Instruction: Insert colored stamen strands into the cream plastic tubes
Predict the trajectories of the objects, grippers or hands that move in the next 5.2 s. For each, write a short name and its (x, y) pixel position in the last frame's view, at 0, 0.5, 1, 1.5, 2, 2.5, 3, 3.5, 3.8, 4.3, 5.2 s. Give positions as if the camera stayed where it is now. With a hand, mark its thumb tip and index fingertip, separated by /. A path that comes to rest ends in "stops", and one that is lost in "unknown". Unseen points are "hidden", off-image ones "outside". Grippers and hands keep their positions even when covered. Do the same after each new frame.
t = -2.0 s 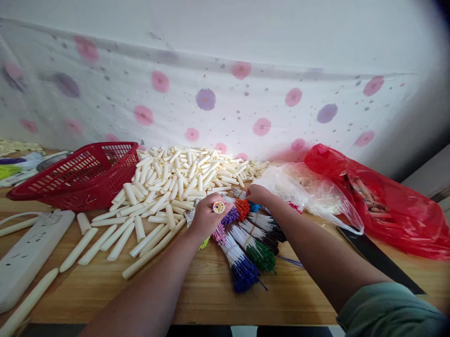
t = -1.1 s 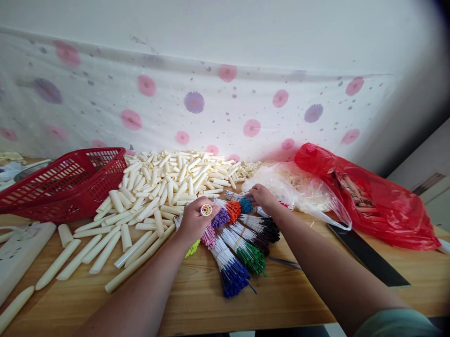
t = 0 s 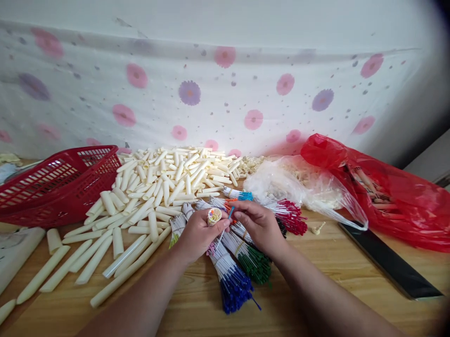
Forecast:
cream slotted plastic tube: (214, 215) (209, 216) (220, 225) (222, 229) (224, 223) (229, 218) (226, 213) (224, 206) (209, 206) (234, 231) (232, 231)
teal-tipped stamen strand: (226, 225) (230, 227) (235, 231) (245, 238) (232, 226) hidden hidden hidden hidden hidden hidden
left hand: (230, 220)/(229, 229) (232, 224)/(233, 230) (233, 223)/(230, 227) (234, 224)/(230, 231) (234, 225)/(231, 221) (228, 224)/(232, 215) (227, 217)/(224, 211) (221, 211)/(219, 210) (226, 213)/(219, 217) (235, 254)/(231, 253) (230, 252)/(229, 248)
right hand: (235, 214)/(229, 206) (241, 216)/(239, 215) unknown

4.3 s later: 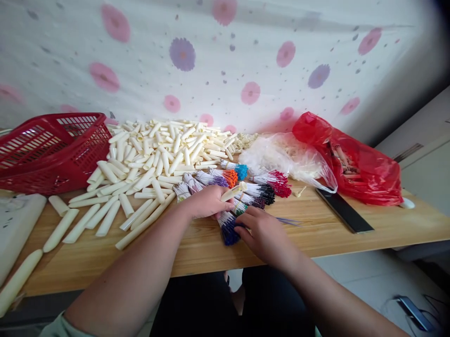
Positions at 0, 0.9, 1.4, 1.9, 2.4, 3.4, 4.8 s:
cream slotted plastic tube: (233, 192) (230, 192) (217, 173) (214, 173) (218, 186) (227, 181) (219, 177)
dark blue-tipped stamen strand: hidden (256, 206) (227, 182) (228, 183) (275, 182) (235, 179) hidden
left hand: (234, 208)/(230, 208) (229, 208)/(228, 206) (230, 185)/(225, 192) (230, 186)/(229, 190) (233, 183)/(227, 189) (232, 183)/(230, 178) (229, 182)/(222, 186)
right hand: (237, 227)/(235, 227) (268, 206)/(267, 212) (233, 180)/(229, 173) (235, 177)/(233, 176) (282, 192)/(289, 185) (244, 177)/(241, 177) (264, 188)/(259, 190)

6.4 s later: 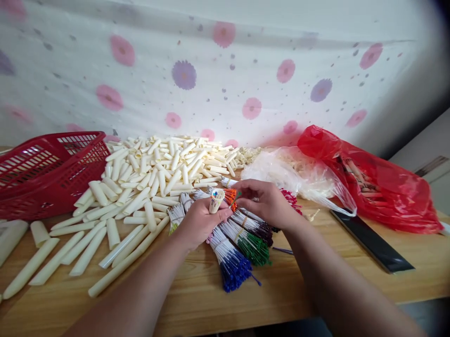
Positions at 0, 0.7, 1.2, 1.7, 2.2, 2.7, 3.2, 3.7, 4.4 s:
cream slotted plastic tube: (217, 199) (214, 207) (220, 219) (226, 213) (231, 205) (231, 202) (229, 199) (228, 211) (244, 247)
green-tipped stamen strand: (230, 206) (235, 204) (267, 230) (251, 212) (238, 205) hidden hidden hidden hidden
left hand: (234, 211)/(228, 220) (232, 207)/(231, 209) (236, 209)/(230, 220) (236, 213)/(229, 213) (229, 210)/(230, 205) (229, 206)/(226, 202) (228, 204)/(223, 198) (229, 212)/(228, 213) (232, 237)/(252, 232)
right hand: (238, 203)/(232, 195) (250, 198)/(249, 201) (278, 244)/(278, 246) (256, 220)/(253, 219) (250, 207)/(245, 207) (247, 203)/(243, 205) (243, 201)/(240, 204) (272, 219)/(268, 223) (263, 228)/(267, 232)

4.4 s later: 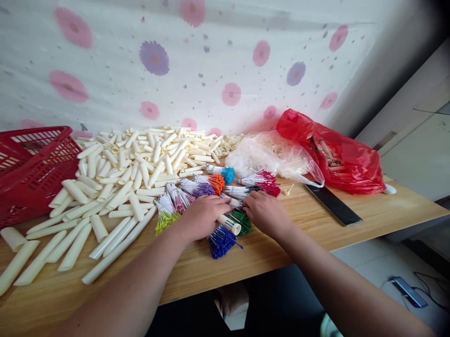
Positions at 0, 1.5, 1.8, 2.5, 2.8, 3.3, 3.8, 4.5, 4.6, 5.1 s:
cream slotted plastic tube: (229, 224) (194, 188) (201, 196) (208, 195) (211, 188) (212, 186) (205, 181) (235, 207) (245, 211) (230, 186)
brown-tipped stamen strand: hidden (224, 177) (255, 194) (227, 188) (217, 184) hidden hidden hidden hidden hidden
left hand: (218, 217)/(236, 210) (210, 185)/(209, 189) (213, 189)/(212, 194) (214, 193)/(212, 194) (216, 194)/(213, 182) (213, 189)/(211, 184) (209, 186)/(203, 182) (227, 203)/(237, 201) (234, 205)/(248, 202) (236, 189)/(240, 191)
right hand: (245, 206)/(249, 209) (240, 175)/(239, 173) (268, 208)/(266, 202) (231, 192)/(226, 190) (225, 188)/(217, 185) (224, 183)/(222, 186) (219, 180)/(215, 185) (256, 197)/(256, 199) (256, 196)/(255, 199) (277, 186)/(275, 191)

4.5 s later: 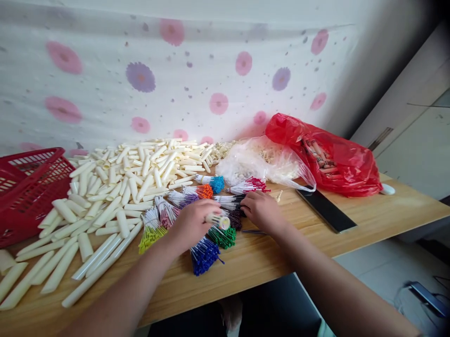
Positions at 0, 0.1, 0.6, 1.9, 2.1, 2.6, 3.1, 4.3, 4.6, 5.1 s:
cream slotted plastic tube: (219, 221) (229, 225) (214, 200) (191, 208) (193, 210) (197, 211) (199, 206) (192, 201) (200, 210) (205, 219)
black-tipped stamen strand: hidden hidden (243, 201) (223, 212) (209, 213) (202, 209) (201, 205) hidden hidden hidden
left hand: (211, 218)/(222, 215) (218, 219)/(233, 215) (219, 203)/(225, 204) (201, 200)/(197, 207) (203, 202)/(200, 209) (204, 203)/(201, 210) (204, 206)/(200, 194) (203, 201)/(202, 202) (210, 211)/(206, 218) (209, 215)/(207, 221)
right hand: (243, 208)/(244, 211) (243, 207)/(243, 210) (260, 198)/(258, 203) (235, 231)/(232, 219) (221, 224)/(212, 220) (215, 215)/(206, 216) (211, 204)/(206, 207) (238, 182)/(232, 181) (265, 235)/(260, 230) (243, 228)/(245, 223)

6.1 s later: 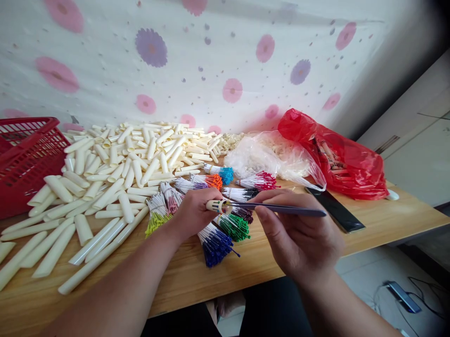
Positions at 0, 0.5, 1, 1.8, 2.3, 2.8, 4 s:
cream slotted plastic tube: (219, 206) (220, 208) (220, 208) (220, 210) (217, 206) (216, 205) (204, 188)
purple metal tweezers: (280, 209) (279, 214) (275, 208) hidden (275, 228) (269, 224) (269, 224)
left hand: (228, 204)/(222, 211) (229, 210)/(223, 217) (227, 210)/(222, 218) (231, 211)/(221, 220) (219, 207)/(219, 212) (222, 203)/(218, 211) (217, 192)/(215, 199)
right hand: (258, 213)/(261, 209) (259, 219)/(264, 212) (257, 213)/(258, 212) (268, 209)/(271, 205) (273, 226)/(267, 226) (257, 183)/(257, 184) (223, 189)/(221, 172)

